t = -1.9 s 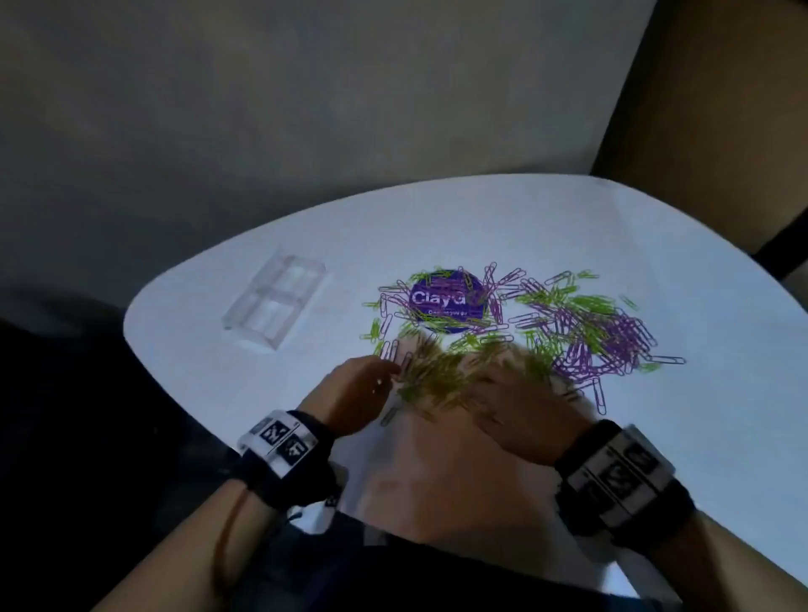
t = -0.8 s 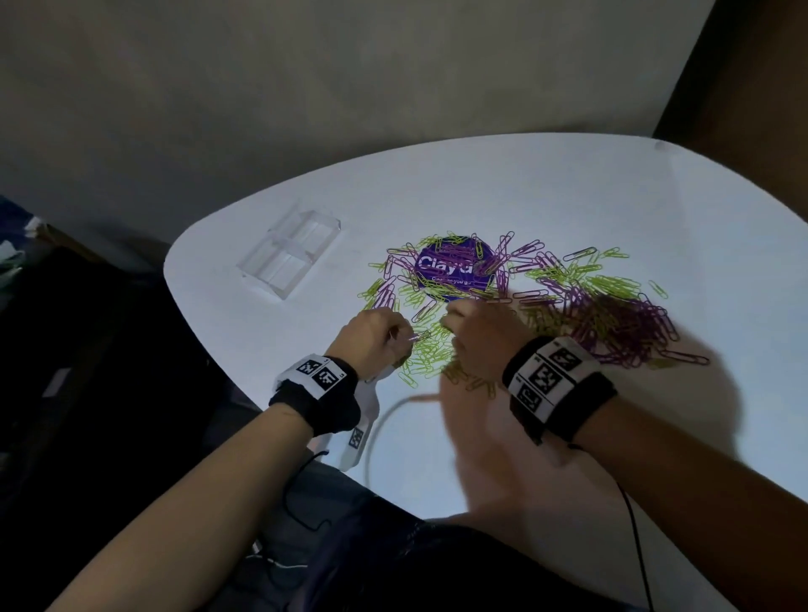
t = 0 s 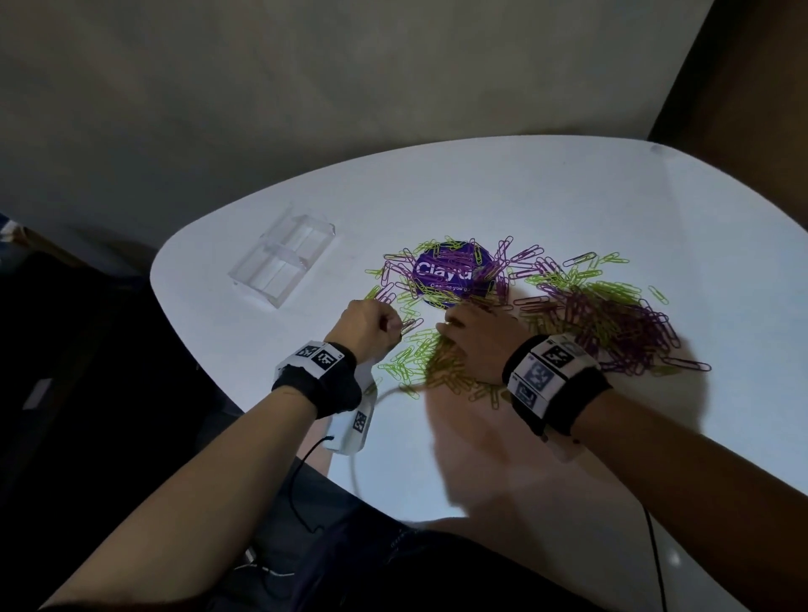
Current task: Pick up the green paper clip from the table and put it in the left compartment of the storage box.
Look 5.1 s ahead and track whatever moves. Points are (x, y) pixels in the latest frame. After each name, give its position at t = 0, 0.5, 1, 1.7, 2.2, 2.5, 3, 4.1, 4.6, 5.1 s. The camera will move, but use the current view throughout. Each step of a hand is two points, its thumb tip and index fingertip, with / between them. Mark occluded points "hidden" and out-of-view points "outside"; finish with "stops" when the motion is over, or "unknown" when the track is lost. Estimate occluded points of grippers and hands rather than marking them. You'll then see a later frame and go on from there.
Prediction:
bunch of green paper clips: (419, 360) (419, 360) (419, 360) (419, 360) (419, 360) (419, 360) (449, 355) (417, 371) (407, 359) (402, 357)
purple paper clip: (412, 326) (401, 325) (416, 334) (423, 323) (430, 266) hidden hidden hidden hidden hidden
left hand: (389, 333)/(390, 339) (390, 329)/(390, 335) (401, 330)/(397, 329) (410, 322)/(403, 323) (431, 268)/(424, 269) (396, 285)/(420, 283) (445, 339)/(452, 318) (403, 377)/(413, 375) (398, 367)/(399, 365) (389, 365)/(397, 364)
right hand: (456, 347)/(435, 321) (420, 327)/(426, 323) (435, 329)/(436, 336) (435, 337)/(429, 323) (455, 322)/(444, 317) (465, 316)/(450, 291) (479, 315)/(463, 288) (438, 361)/(432, 359) (459, 349)/(444, 346) (444, 334)/(445, 343)

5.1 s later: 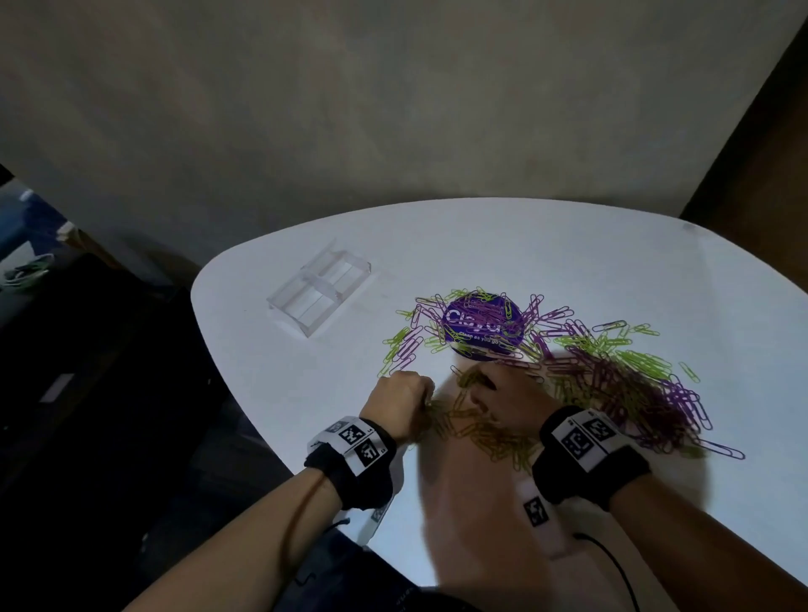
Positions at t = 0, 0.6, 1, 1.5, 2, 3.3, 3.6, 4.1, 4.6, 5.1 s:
bunch of green paper clips: (425, 403) (342, 328) (314, 295) (307, 310) stops
left hand: (412, 409)/(420, 408) (340, 339)/(336, 334) (306, 298)/(306, 292) (261, 341)/(267, 338) (357, 368)/(370, 367) (375, 381)/(395, 382) (412, 380)/(415, 376) (412, 358)/(413, 347) (430, 328)/(438, 327) (435, 311)/(432, 319)
right hand: (470, 385)/(471, 394) (417, 322)/(432, 344) (328, 276)/(340, 301) (278, 294)/(285, 294) (387, 291)/(372, 295) (432, 377)/(412, 349) (450, 364)/(430, 328) (486, 368)/(468, 340) (474, 342)/(454, 319) (475, 326)/(468, 336)

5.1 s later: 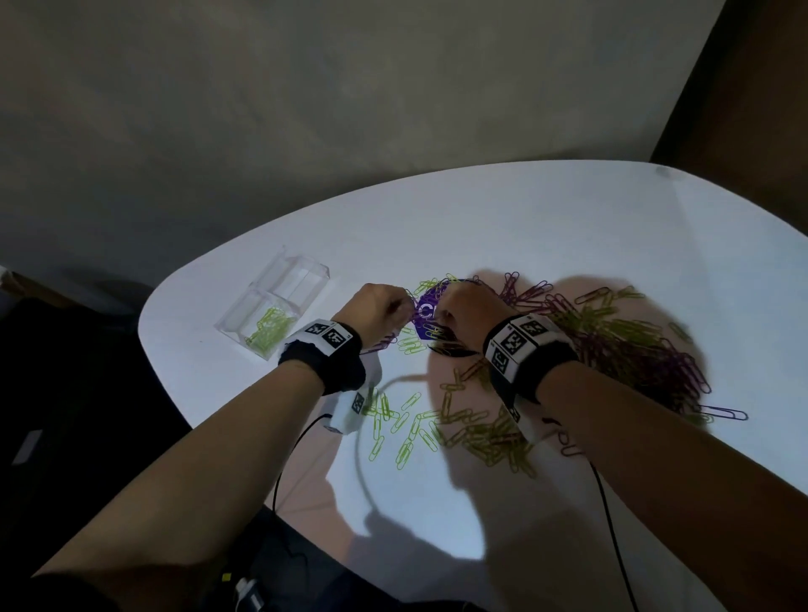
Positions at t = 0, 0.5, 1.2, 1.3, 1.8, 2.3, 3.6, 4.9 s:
bunch of green paper clips: (470, 432) (470, 432) (470, 432) (470, 432) (470, 432) (470, 432) (415, 421) (273, 318)
left hand: (405, 311)/(404, 321) (421, 341)/(423, 335) (399, 344)/(412, 337) (398, 352)/(417, 350) (416, 379)/(433, 351) (384, 416)/(418, 395) (402, 423)/(412, 418) (254, 318)/(263, 308)
right hand: (451, 320)/(445, 332) (433, 324)/(419, 321) (447, 318)/(436, 323) (443, 318)/(436, 326) (470, 320)/(459, 320) (454, 392)/(451, 381) (425, 427)/(425, 424) (313, 326)/(310, 335)

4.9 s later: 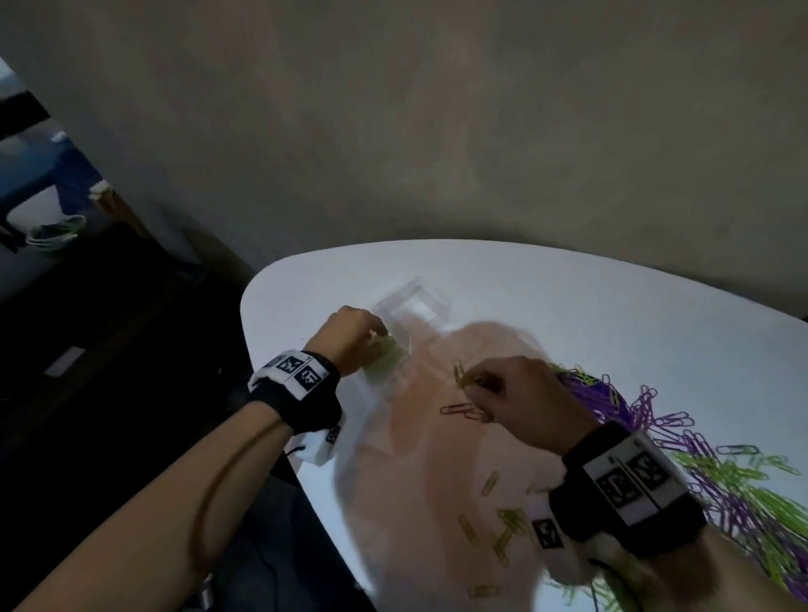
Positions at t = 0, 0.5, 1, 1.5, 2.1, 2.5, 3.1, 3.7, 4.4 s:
bunch of green paper clips: hidden hidden hidden (642, 602) (642, 602) (642, 602) (642, 602) (642, 602) (689, 590)
purple paper clip: hidden hidden hidden hidden (614, 568) (619, 565) (615, 478) (603, 472) hidden
left hand: (376, 341)/(384, 332) (327, 396)/(343, 394) (456, 600)/(458, 589) outside/(574, 604) (601, 567)/(603, 547) (606, 554)/(596, 556) (595, 478)/(596, 486) (588, 472)/(584, 471) (616, 534)/(629, 523)
right hand: (465, 386)/(461, 395) (374, 330)/(362, 317) (532, 451)/(531, 442) (647, 585)/(634, 569) (659, 599)/(635, 563) (647, 596)/(634, 563) (654, 542)/(623, 507) (626, 539)/(602, 493) (702, 549)/(666, 499)

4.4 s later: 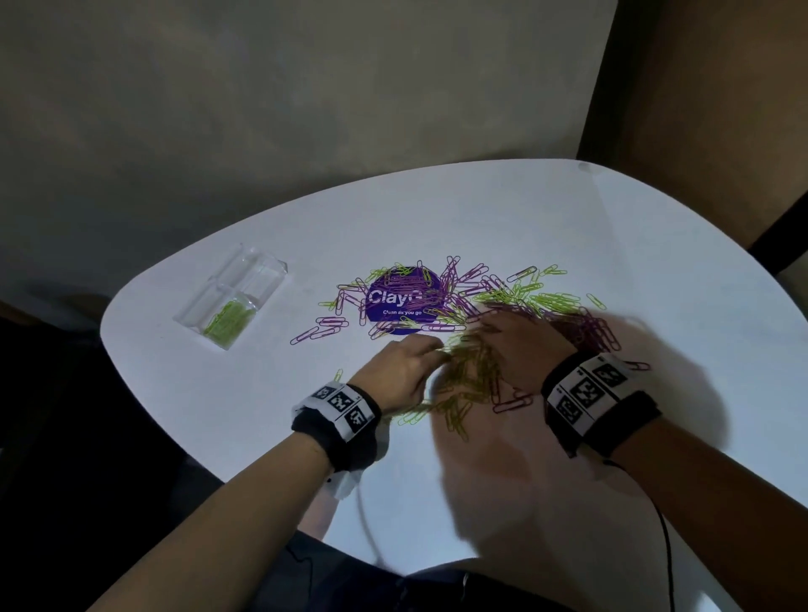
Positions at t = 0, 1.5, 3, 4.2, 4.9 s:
bunch of green paper clips: (457, 379) (395, 392) (324, 367) (221, 323) (221, 323)
left hand: (429, 371)/(446, 361) (367, 392)/(372, 373) (319, 367)/(330, 356) (166, 337)/(186, 344) (378, 365)/(399, 342)
right hand: (493, 354)/(470, 332) (418, 394)/(412, 381) (381, 335)/(372, 337) (157, 286)/(187, 304) (439, 433)/(441, 407)

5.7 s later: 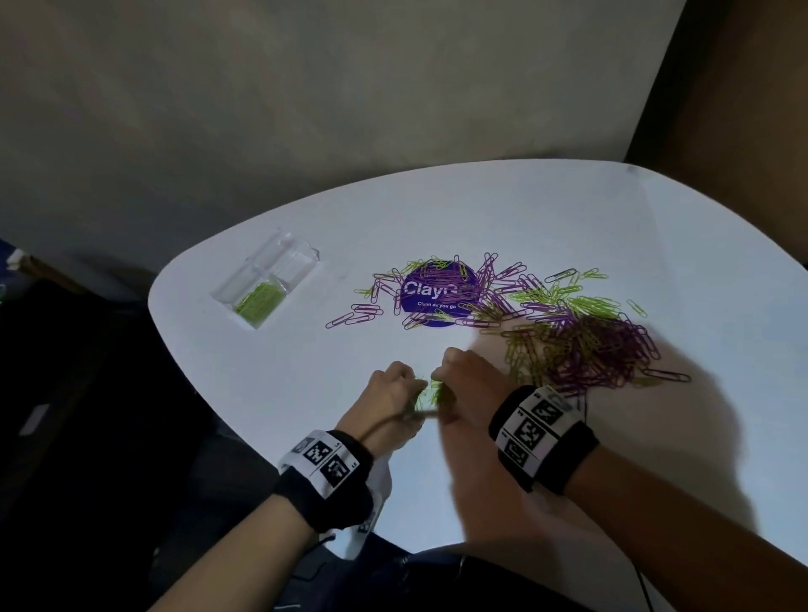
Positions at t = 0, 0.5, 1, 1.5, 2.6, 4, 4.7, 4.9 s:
bunch of green paper clips: (431, 396) (430, 396) (435, 402) (432, 351) (254, 301) stops
left hand: (414, 422)/(424, 395) (419, 397)/(425, 389) (418, 408)/(413, 404) (372, 364)/(374, 359) (228, 321)/(239, 319) (360, 303)/(362, 311) (374, 295)/(377, 301) (371, 287)/(375, 293)
right hand: (443, 400)/(440, 387) (453, 400)/(443, 393) (446, 390)/(437, 392) (414, 336)/(406, 346) (217, 256)/(216, 265) (430, 285)/(412, 269) (418, 275)/(422, 272) (416, 256)/(414, 262)

